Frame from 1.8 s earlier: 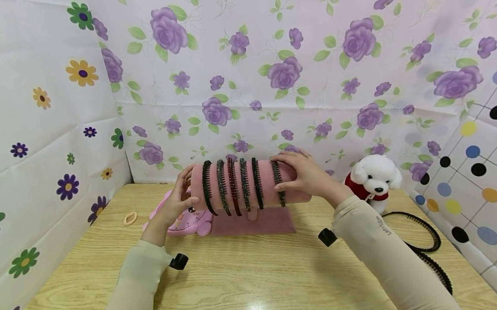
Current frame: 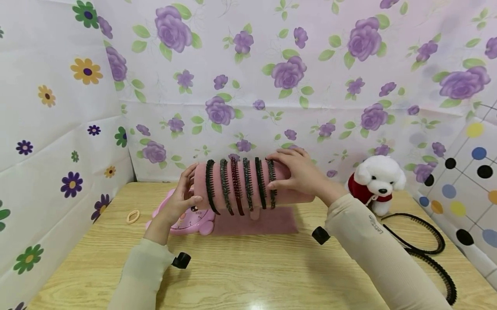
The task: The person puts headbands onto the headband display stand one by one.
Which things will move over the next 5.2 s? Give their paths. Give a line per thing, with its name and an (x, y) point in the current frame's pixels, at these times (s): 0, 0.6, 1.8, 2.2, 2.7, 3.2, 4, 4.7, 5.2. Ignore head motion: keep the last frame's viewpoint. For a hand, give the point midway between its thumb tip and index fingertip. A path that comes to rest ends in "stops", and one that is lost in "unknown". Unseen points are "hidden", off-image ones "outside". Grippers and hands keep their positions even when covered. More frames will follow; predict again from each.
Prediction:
right hand: (263, 172) (270, 172) (318, 186) (333, 194) (353, 205) (377, 215) (402, 235) (418, 253) (424, 263)

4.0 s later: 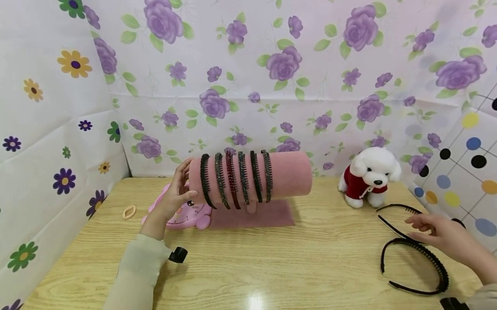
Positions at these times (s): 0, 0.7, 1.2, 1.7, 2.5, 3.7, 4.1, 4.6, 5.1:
thick black toothed headband: (415, 265) (415, 265) (415, 265) (419, 264) (416, 258) (399, 233) (398, 217) (408, 209) (373, 186)
right hand: (397, 226) (412, 244) (418, 252) (422, 254) (425, 246) (414, 217) (396, 195) (378, 185) (357, 171)

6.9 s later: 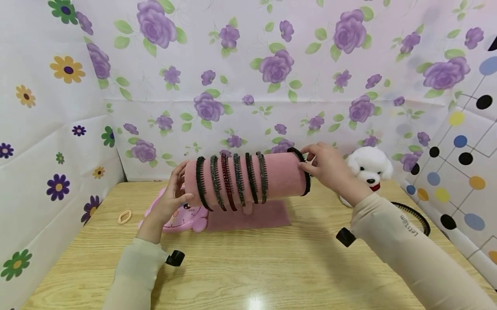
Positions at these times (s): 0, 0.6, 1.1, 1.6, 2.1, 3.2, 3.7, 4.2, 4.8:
thick black toothed headband: (304, 168) (302, 171) (302, 172) (302, 172) (303, 171) (290, 174) (284, 175) (280, 175) (276, 175)
right hand: (296, 159) (295, 159) (294, 158) (295, 167) (292, 168) (281, 168) (275, 167) (271, 168) (267, 168)

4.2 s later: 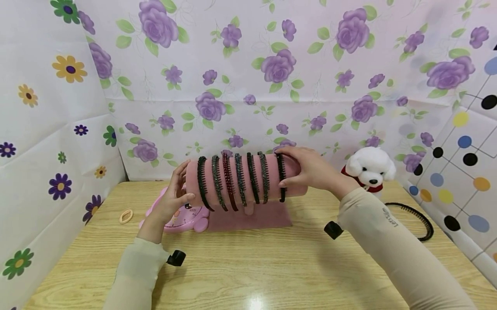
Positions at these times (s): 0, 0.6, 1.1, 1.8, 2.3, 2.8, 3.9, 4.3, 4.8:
right hand: (273, 168) (268, 168) (266, 168) (273, 169) (292, 166) (320, 172) (372, 185) (391, 190) (401, 202)

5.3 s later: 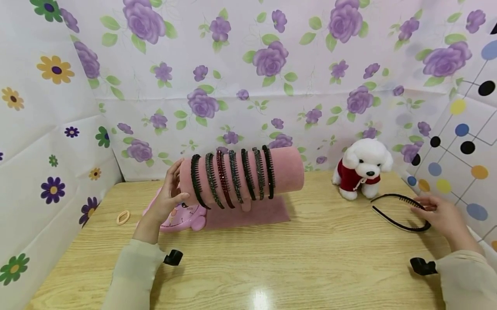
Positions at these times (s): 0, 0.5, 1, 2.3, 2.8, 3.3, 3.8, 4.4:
thin black toothed headband: (401, 213) (401, 213) (402, 213) (398, 206) (395, 202) (386, 199) (386, 201) (373, 194)
right hand: (404, 202) (411, 208) (419, 212) (420, 201) (415, 193) (404, 188) (397, 185) (380, 177)

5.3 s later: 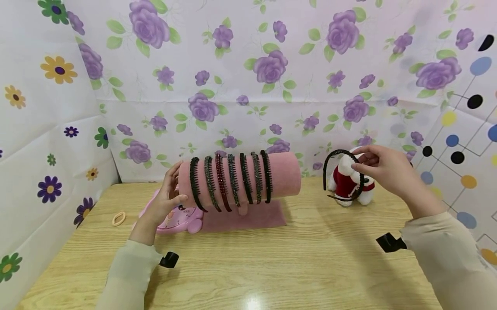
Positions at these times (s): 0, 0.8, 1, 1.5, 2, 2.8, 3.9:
thin black toothed headband: (344, 175) (309, 162) (304, 161) (300, 166) (297, 171) (296, 172) (293, 173)
right hand: (345, 160) (306, 150) (301, 151) (291, 157) (289, 161) (289, 164) (286, 171)

